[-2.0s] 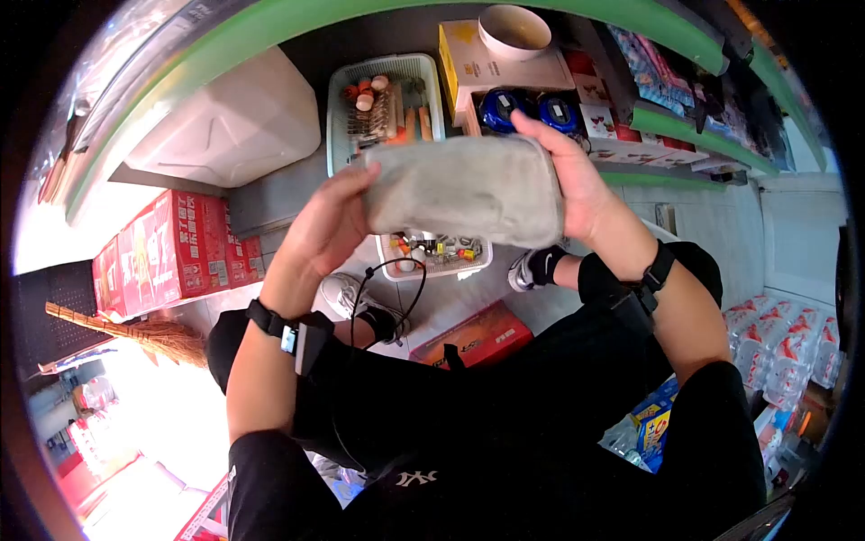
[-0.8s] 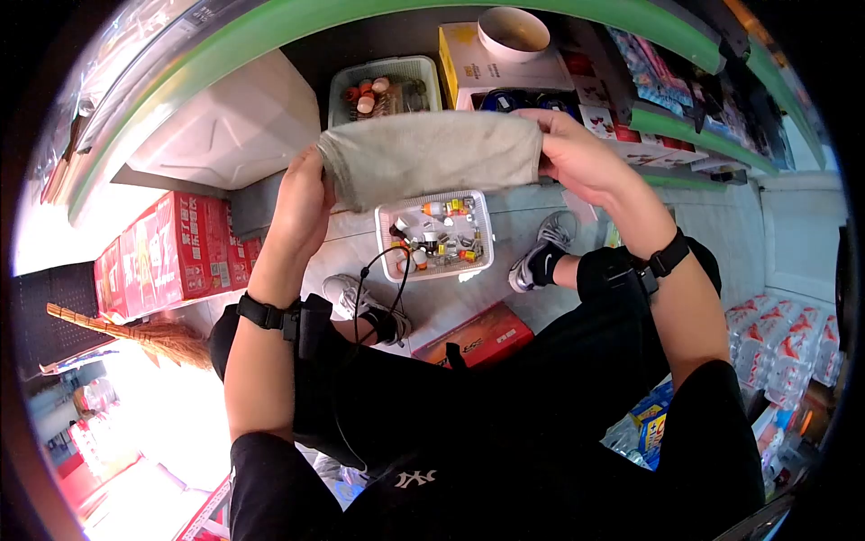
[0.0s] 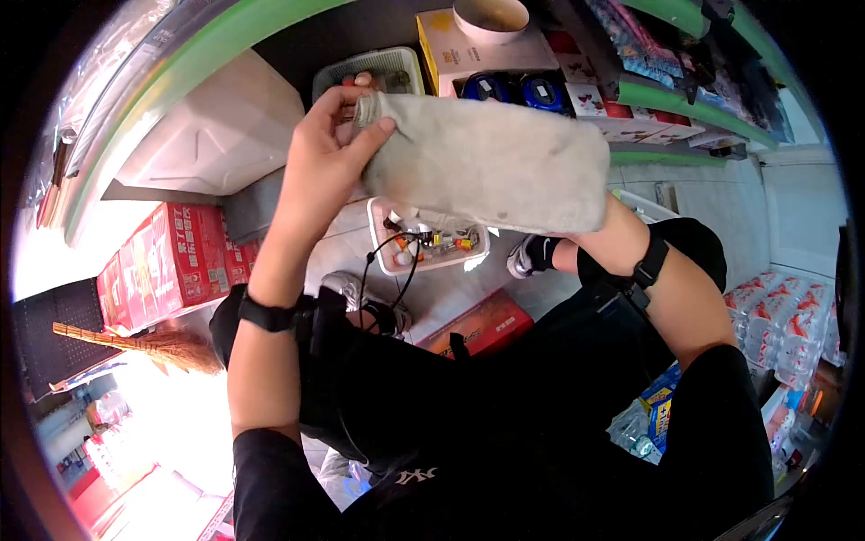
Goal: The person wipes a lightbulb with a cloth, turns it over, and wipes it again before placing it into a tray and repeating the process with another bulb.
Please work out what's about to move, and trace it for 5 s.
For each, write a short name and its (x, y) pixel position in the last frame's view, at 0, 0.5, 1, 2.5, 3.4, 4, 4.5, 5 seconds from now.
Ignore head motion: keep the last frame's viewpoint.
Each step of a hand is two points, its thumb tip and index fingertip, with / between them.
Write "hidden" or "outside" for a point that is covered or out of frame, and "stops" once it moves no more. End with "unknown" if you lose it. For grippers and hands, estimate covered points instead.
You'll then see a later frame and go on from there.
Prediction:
grey cloth: (484, 162) (556, 132) (558, 120) (450, 181) (441, 101) (437, 121) (441, 107) (442, 114)
white and orange lightbulb: hidden hidden hidden (421, 168) (406, 101) (405, 128) (419, 101) (413, 88)
left hand: (390, 116)/(378, 103) (432, 221)/(421, 221) (428, 212)/(430, 202) (435, 182)/(420, 153) (412, 133)/(396, 90) (432, 142)/(411, 113) (403, 139)/(400, 97) (400, 129)/(405, 88)
right hand: (527, 123)/(471, 109) (572, 97)/(512, 89) (566, 82)/(497, 84) (420, 112)/(437, 140) (416, 105)/(422, 77) (416, 107)/(424, 94) (425, 101)/(428, 80) (425, 87)/(424, 86)

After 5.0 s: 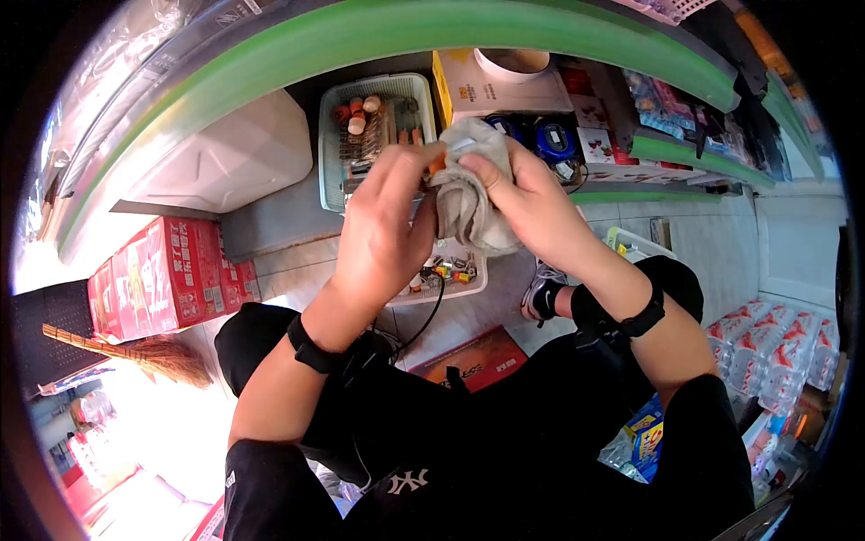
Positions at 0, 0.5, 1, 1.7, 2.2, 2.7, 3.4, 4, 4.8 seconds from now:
grey cloth: (474, 187) (494, 171) (489, 176) (501, 182) (495, 192) (512, 193) (497, 207) (503, 222) (504, 193)
white and orange lightbulb: (447, 154) (453, 156) (452, 164) (465, 189) (456, 183) (466, 190) (456, 202) (458, 215) (459, 183)
left hand: (429, 195)/(440, 155) (441, 177)/(446, 163) (449, 192)/(448, 170) (427, 180)/(465, 209) (448, 197)/(473, 194) (439, 192)/(472, 205) (424, 185)/(473, 241) (425, 191)/(446, 266) (417, 176)/(473, 193)
right hand: (463, 160)/(455, 149) (480, 166)/(477, 128) (468, 174)/(463, 140) (479, 210)/(468, 153) (472, 203)/(461, 162) (490, 205)/(478, 162) (488, 191)/(467, 161) (493, 195)/(464, 171) (484, 193)/(474, 159)

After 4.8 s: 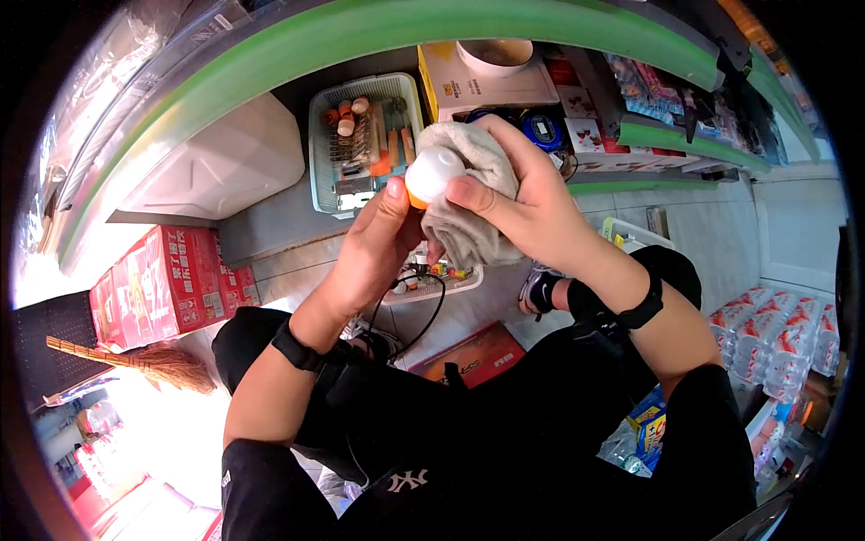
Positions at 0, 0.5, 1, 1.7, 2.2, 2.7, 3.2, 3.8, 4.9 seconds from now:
grey cloth: (476, 183) (471, 175) (467, 188) (487, 137) (427, 188) (442, 162) (445, 186) (465, 171) (462, 160)
white and orange lightbulb: (432, 176) (420, 159) (414, 186) (412, 170) (410, 155) (403, 163) (407, 167) (409, 155) (416, 153)
left hand: (392, 172)/(451, 186) (390, 162)/(435, 158) (411, 193)/(420, 177) (400, 166)/(414, 141) (413, 184)/(408, 154) (392, 165)/(406, 145) (407, 192)/(410, 143) (395, 172)/(414, 158) (391, 161)/(421, 158)
right hand: (452, 183)/(447, 151) (482, 141)/(446, 131) (436, 203)/(433, 164) (522, 92)/(479, 93) (415, 177)/(421, 144) (453, 122)/(419, 135) (417, 166)/(418, 154) (438, 161)/(436, 131) (429, 171)/(428, 147)

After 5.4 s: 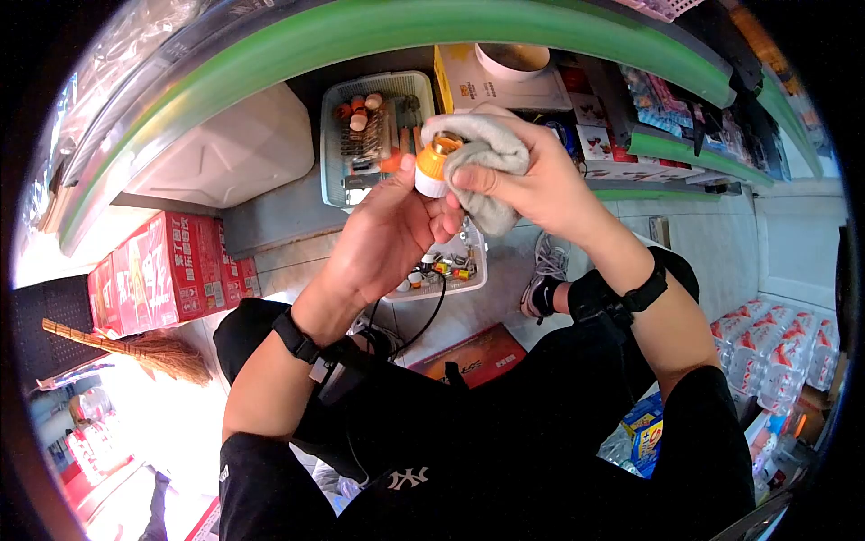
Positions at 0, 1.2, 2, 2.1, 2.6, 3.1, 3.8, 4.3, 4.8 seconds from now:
grey cloth: (487, 165) (484, 189) (464, 186) (469, 187) (517, 137) (569, 159) (577, 168) (525, 167) (517, 161)
white and orange lightbulb: (437, 165) (420, 210) (407, 179) (406, 176) (401, 164) hidden hidden (342, 122) (342, 122)
left hand: (407, 158)/(450, 165) (417, 170)/(446, 219) (426, 168)/(463, 172) (429, 173)/(463, 185) (397, 165)/(404, 163) (342, 132)/(324, 130) (340, 103)/(329, 101) outside outside
right hand: (453, 178)/(448, 142) (461, 212)/(444, 173) (444, 170)/(454, 151) (448, 160)/(454, 155) (496, 118)/(509, 106) (568, 162)/(575, 148) (573, 169)/(577, 151) (510, 156)/(517, 120) (493, 158)/(508, 132)

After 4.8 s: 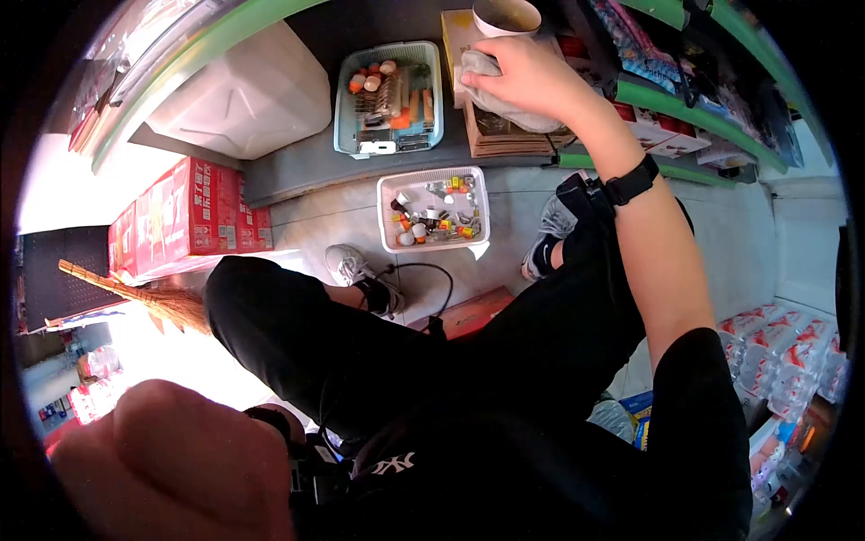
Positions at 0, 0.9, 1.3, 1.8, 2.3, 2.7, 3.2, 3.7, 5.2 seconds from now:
grey cloth: (489, 84) (543, 87) (569, 111) (567, 80) (426, 85) (413, 112) (400, 93) (363, 102) (410, 58)
white and orange lightbulb: (419, 233) (419, 233) (421, 228) (433, 198) (422, 177) (406, 144) (302, 94) (337, 91) (389, 78)
left hand: outside (399, 206)/(395, 209) (423, 230)/(415, 219) (429, 182)/(433, 179) (422, 96)/(426, 90) (388, 124)/(404, 120) (296, 95)/(320, 83) (349, 107)/(326, 90) (374, 86)/(405, 85)
right hand: (464, 78)/(482, 62) (567, 80)/(530, 65) (625, 104)/(596, 79) (607, 38)/(540, 27) (452, 40)/(433, 57) (413, 66)/(408, 100) (401, 61)/(357, 85) (356, 62)/(346, 93) (402, 34)/(397, 58)

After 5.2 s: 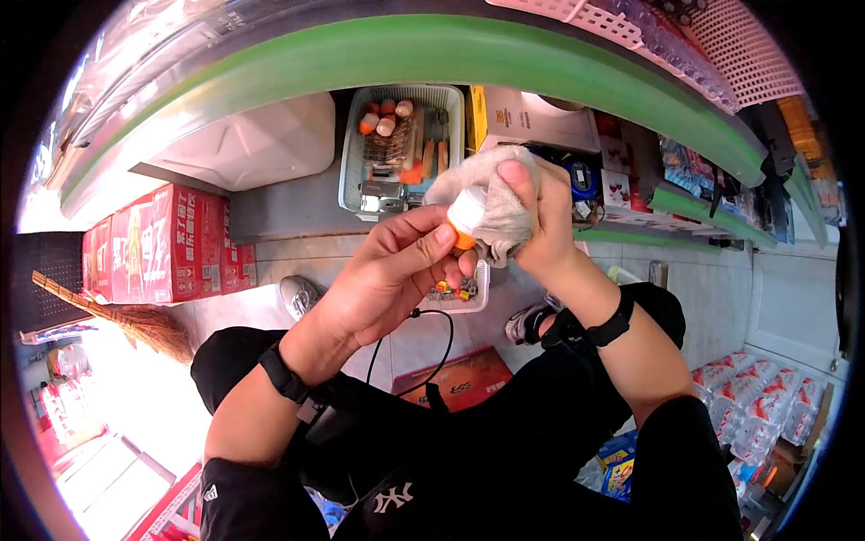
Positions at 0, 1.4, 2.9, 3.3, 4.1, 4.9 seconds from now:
grey cloth: (497, 196) (473, 219) (458, 206) (461, 208) (463, 218) (504, 184)
white and orange lightbulb: (466, 218) hidden (433, 201) (425, 206) (425, 205) (439, 203)
left hand: (446, 226)/(479, 224) (458, 224)/(476, 248) (429, 206)/(450, 204) (426, 219)/(446, 208) (422, 218)/(445, 199) (428, 220)/(451, 171)
right hand: (503, 169)/(472, 177) (470, 197)/(475, 190) (454, 213)/(449, 180) (475, 183)/(449, 187) (460, 197)/(449, 184) (540, 141)/(478, 144)

